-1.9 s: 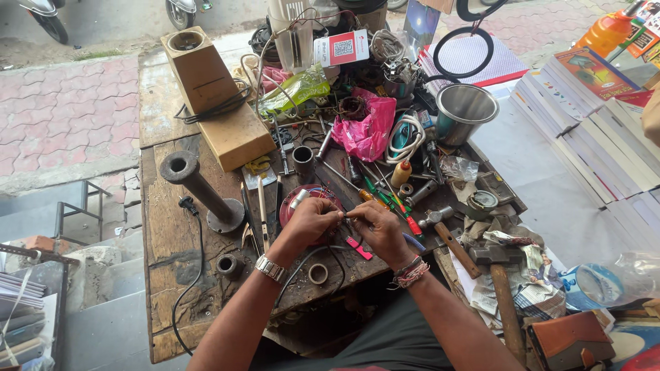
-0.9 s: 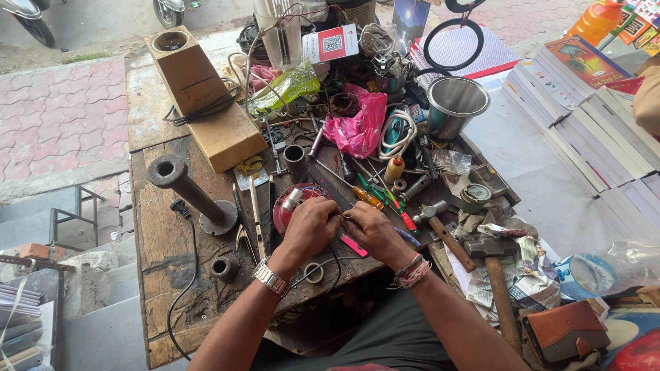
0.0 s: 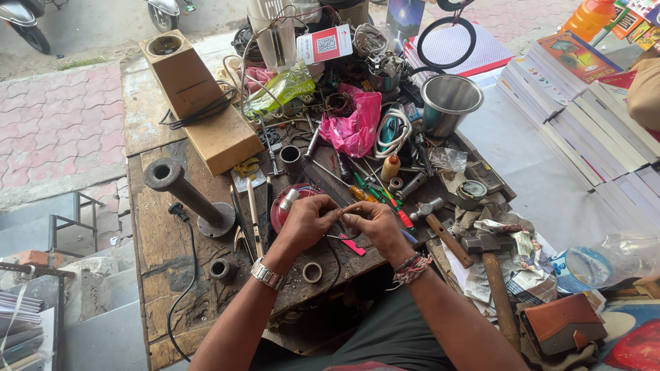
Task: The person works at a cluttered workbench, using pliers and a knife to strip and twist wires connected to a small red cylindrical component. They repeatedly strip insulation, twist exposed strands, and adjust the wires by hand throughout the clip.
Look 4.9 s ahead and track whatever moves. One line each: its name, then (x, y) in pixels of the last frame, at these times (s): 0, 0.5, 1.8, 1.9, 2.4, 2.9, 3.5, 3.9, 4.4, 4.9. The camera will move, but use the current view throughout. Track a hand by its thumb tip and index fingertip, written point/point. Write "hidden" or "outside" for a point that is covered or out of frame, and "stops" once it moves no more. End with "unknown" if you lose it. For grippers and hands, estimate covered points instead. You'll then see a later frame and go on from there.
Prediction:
black power cord with plug: (330, 243) (325, 242) (331, 230) (331, 231) (333, 256) (339, 256) (333, 252) (331, 251) (332, 256) (332, 259)
left hand: (339, 213)/(337, 211) (334, 211)/(330, 212) (316, 210)/(318, 199) (317, 211)/(317, 199) (339, 230)/(349, 220) (348, 230)/(354, 216) (337, 219)/(342, 212) (333, 214)/(339, 205) (333, 215)/(336, 205) (337, 222)/(340, 211)
right hand: (346, 218)/(342, 214) (349, 215)/(342, 213) (345, 220)/(343, 207) (340, 226)/(340, 210) (339, 215)/(335, 207) (334, 202)/(335, 200) (345, 201)/(339, 197) (348, 209)/(346, 204) (350, 209)/(346, 206) (339, 195)/(343, 211)

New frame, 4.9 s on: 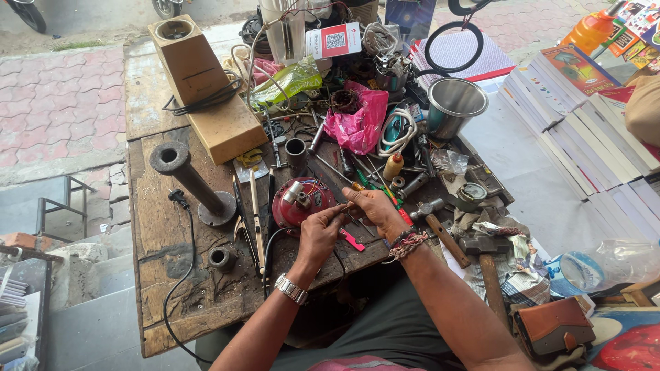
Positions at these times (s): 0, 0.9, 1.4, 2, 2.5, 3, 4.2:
black power cord with plug: (336, 251) (334, 261) (335, 259) (325, 252) (325, 253) (327, 249) (319, 255)
left hand: (344, 215)/(346, 204) (338, 217)/(339, 203) (338, 214)/(342, 205) (340, 210)/(341, 200) (333, 205)/(328, 200) (333, 213)/(330, 197) (332, 210)/(335, 201)
right hand: (345, 189)/(348, 206) (344, 213)/(340, 213) (346, 215)/(343, 213) (347, 220)/(343, 222) (338, 214)/(337, 200) (354, 202)/(351, 200) (344, 216)/(335, 206)

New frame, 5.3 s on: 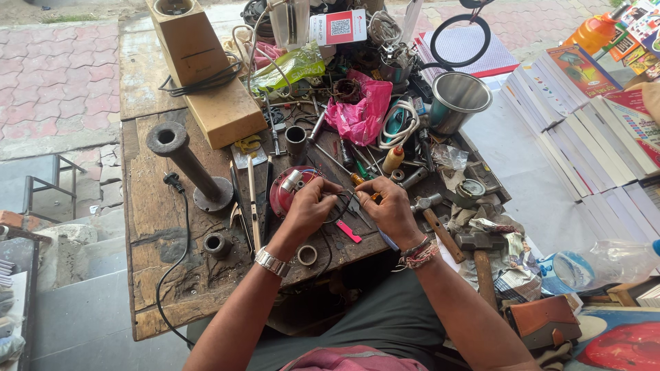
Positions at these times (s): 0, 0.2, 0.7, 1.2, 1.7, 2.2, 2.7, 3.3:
black power cord with plug: (325, 237) (324, 236) (334, 226) (325, 257) (284, 244) (314, 261) stops
left hand: (337, 196)/(338, 191) (338, 194)/(340, 193) (345, 196)/(346, 198) (351, 204)/(343, 198) (344, 207)/(345, 205) (345, 205)/(340, 205) (339, 208)/(339, 208) (341, 203)/(341, 203)
right hand: (359, 194)/(359, 189) (353, 200)/(352, 195) (353, 195)/(351, 187) (348, 196)/(348, 188) (356, 201)/(351, 200) (357, 211)/(350, 199) (354, 207)/(349, 207) (351, 195)/(350, 198)

